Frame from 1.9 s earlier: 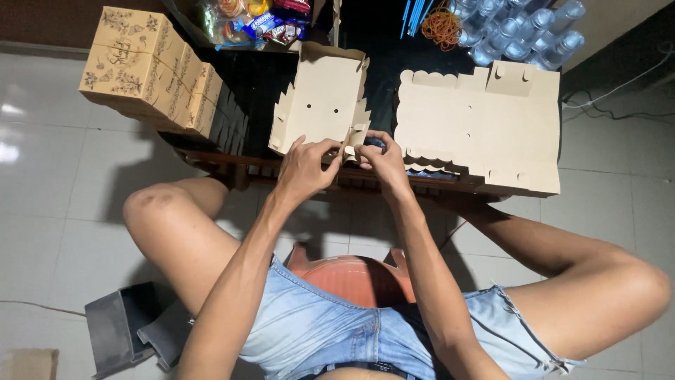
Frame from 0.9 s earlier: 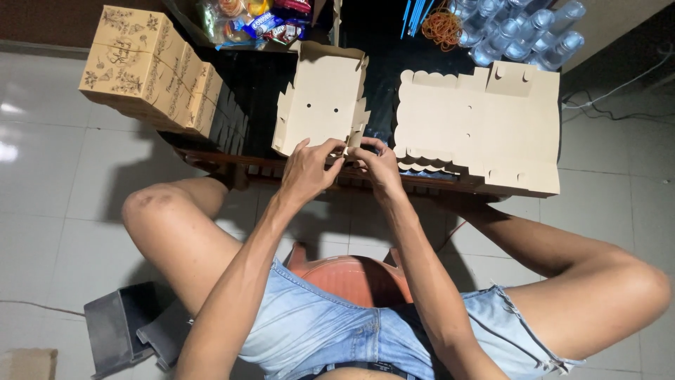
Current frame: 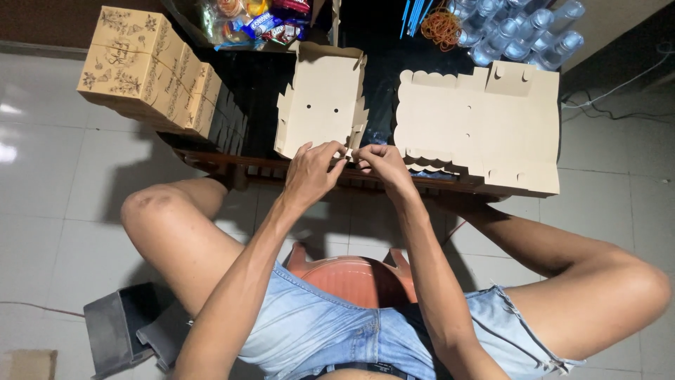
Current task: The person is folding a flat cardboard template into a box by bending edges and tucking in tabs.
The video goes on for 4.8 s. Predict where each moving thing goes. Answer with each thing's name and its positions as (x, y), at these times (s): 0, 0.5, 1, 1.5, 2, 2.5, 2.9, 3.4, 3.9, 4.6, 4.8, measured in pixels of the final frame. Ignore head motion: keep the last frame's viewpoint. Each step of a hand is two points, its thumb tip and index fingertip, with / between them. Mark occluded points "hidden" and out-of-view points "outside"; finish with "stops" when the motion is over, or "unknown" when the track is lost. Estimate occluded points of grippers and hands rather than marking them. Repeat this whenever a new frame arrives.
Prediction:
brown cardboard box template: (322, 104) (319, 105) (322, 106) (316, 113) (330, 117) (330, 120) (343, 118) (341, 125) (346, 130) (350, 120) (349, 120)
left hand: (342, 163)/(347, 155) (343, 165)/(344, 153) (349, 161)/(344, 158) (350, 165)/(351, 163) (317, 128)/(317, 135) (292, 122)/(292, 119) (306, 126)/(308, 125) (300, 125)/(299, 126) (314, 130)/(313, 130) (309, 139)/(308, 140) (312, 142)/(313, 142)
right hand: (352, 154)/(352, 157) (350, 145)/(349, 154) (348, 142)/(346, 151) (353, 139)/(357, 149) (363, 149)/(367, 154) (319, 174)/(321, 151) (321, 178)/(319, 173) (315, 193)/(312, 188) (313, 200)/(314, 184) (328, 184)/(328, 163) (330, 161)/(322, 142)

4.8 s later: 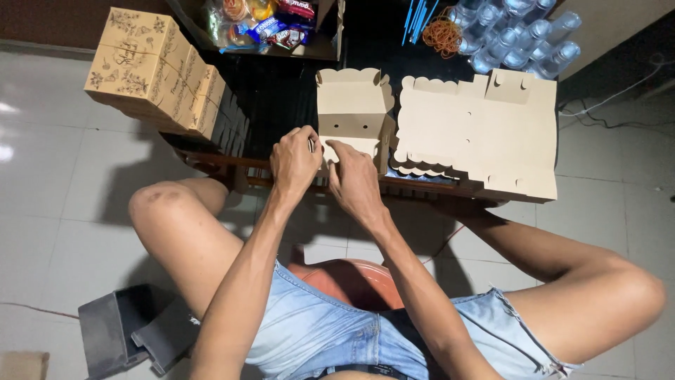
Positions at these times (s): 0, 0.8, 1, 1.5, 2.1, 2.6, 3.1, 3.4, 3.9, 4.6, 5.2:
brown cardboard box template: (351, 125) (356, 127) (351, 124) (350, 127) (352, 125) (353, 123) (353, 124) (351, 125) (350, 127) (342, 126) (340, 137)
left hand: (314, 145)/(315, 145) (320, 154)/(315, 152) (313, 153)/(313, 151) (324, 152)/(324, 154) (320, 151)/(321, 152) (319, 150)/(322, 152) (324, 146)/(324, 147) (320, 148)/(321, 148) (324, 146)/(322, 144) (308, 141)/(302, 150) (308, 125)/(294, 128)
right hand: (333, 164)/(325, 145) (328, 144)/(321, 139) (328, 150)/(333, 133) (329, 152)/(329, 145) (327, 155)/(325, 153) (331, 150)/(328, 146) (332, 148)/(329, 145) (324, 153)/(321, 150) (325, 151)/(319, 147) (345, 150)/(342, 136) (362, 148)/(376, 135)

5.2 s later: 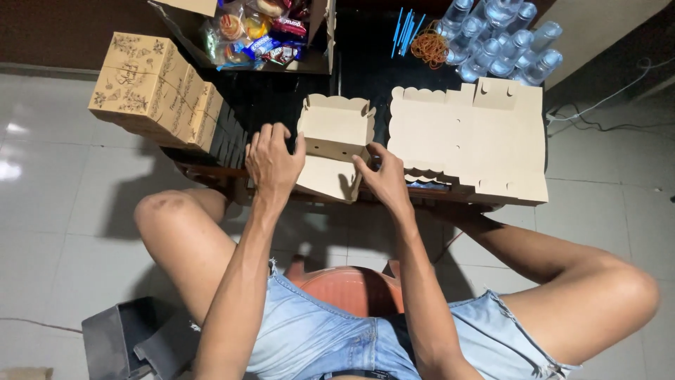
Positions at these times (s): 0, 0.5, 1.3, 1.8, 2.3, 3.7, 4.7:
brown cardboard box template: (331, 147) (335, 141) (341, 136) (341, 135) (339, 138) (326, 136) (328, 134)
left hand: (300, 137)/(287, 140) (362, 177)/(356, 172) (365, 183)/(368, 177) (361, 197)/(373, 165) (362, 195)/(363, 191) (351, 152)/(355, 151) (352, 156)/(351, 156)
right hand: (353, 157)/(367, 145) (370, 155)/(365, 154) (382, 155)/(383, 145) (371, 151)/(376, 147) (367, 148)/(373, 153) (356, 160)/(366, 147) (358, 159)/(364, 151)

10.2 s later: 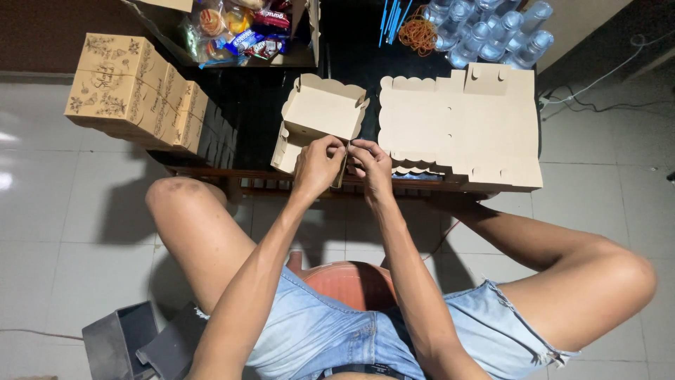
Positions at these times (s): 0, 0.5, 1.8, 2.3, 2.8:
brown cardboard box template: (320, 128) (320, 126) (327, 130) (344, 129) (339, 143)
left hand: (342, 149)/(346, 148) (344, 154)/(345, 152) (356, 154)/(350, 158) (311, 104)/(293, 92) (303, 117)/(299, 101)
right hand: (350, 149)/(354, 144) (351, 148)/(355, 143) (373, 120)/(380, 122) (372, 119)/(375, 91) (353, 124)/(383, 75)

